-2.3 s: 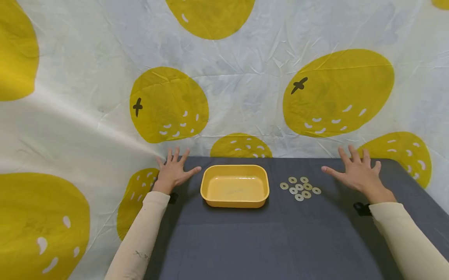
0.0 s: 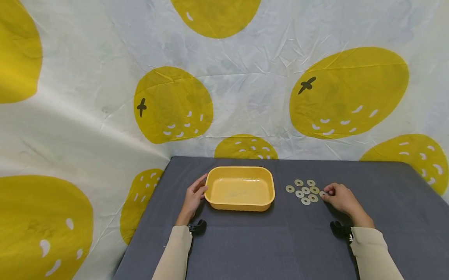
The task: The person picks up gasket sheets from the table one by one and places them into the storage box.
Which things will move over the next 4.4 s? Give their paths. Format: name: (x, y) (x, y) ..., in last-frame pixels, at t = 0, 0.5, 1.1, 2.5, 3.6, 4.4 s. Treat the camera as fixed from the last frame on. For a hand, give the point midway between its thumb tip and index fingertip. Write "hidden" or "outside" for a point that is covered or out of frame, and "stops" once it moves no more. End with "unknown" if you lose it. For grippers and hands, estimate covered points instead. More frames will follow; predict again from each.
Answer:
round metal gasket: (323, 194) (323, 194) (325, 194) (322, 187) (317, 182) (288, 184)
right hand: (330, 195) (330, 195) (329, 195) (325, 191) (320, 184) (291, 187)

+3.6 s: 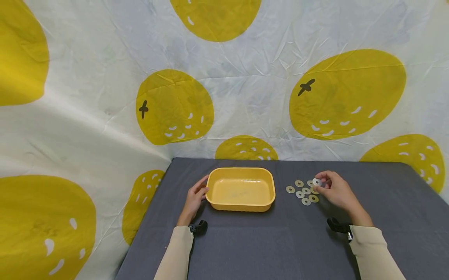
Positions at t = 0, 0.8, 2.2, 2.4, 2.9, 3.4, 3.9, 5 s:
round metal gasket: (317, 182) (288, 185) (233, 178) (229, 178) (221, 178) (218, 178) stops
right hand: (320, 184) (292, 187) (237, 181) (233, 180) (225, 179) (221, 179) (221, 180) (222, 183)

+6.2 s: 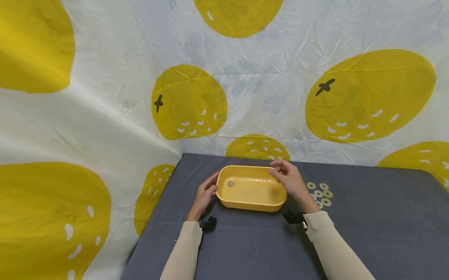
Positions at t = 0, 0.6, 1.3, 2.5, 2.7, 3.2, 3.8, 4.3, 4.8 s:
round metal gasket: (324, 186) (324, 186) (324, 186) (325, 185) (327, 183) (323, 177) (314, 174) (307, 174) (301, 174)
right hand: (274, 169) (325, 176) (331, 185) (330, 184) (331, 181) (326, 177) (317, 176) (310, 175) (304, 176)

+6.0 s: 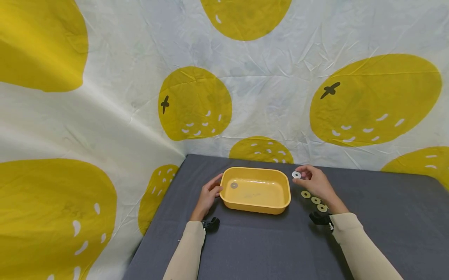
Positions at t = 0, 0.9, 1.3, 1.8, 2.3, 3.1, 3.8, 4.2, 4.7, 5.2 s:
round metal gasket: (296, 175) (277, 173) (262, 174) (252, 174) (245, 175) (239, 176) (239, 179) (240, 181) stops
right hand: (300, 176) (281, 175) (265, 176) (255, 176) (248, 177) (242, 177) (243, 181) (244, 183) stops

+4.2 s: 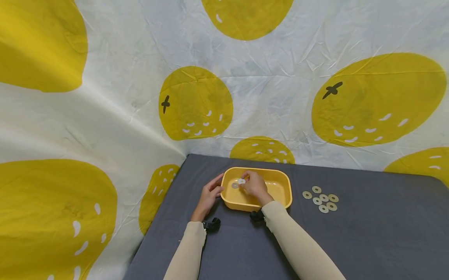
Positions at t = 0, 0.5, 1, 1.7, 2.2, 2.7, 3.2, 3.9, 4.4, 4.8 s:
right hand: (245, 183) (246, 185) (246, 186) (248, 177) (280, 176) (324, 180) (338, 186) (341, 196) stops

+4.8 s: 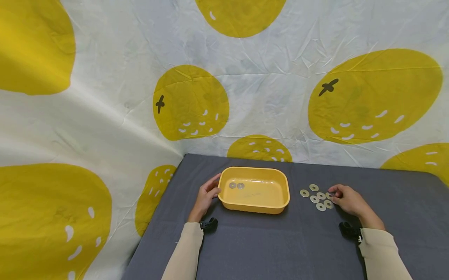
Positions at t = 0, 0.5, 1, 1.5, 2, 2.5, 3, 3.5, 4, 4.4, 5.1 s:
round metal gasket: (330, 195) (332, 195) (334, 195) (335, 193) (333, 187) (332, 185) (330, 184) (330, 183) (328, 183) (328, 182) (325, 181)
right hand: (337, 196) (339, 195) (337, 195) (338, 194) (337, 189) (335, 188) (332, 187) (332, 185) stops

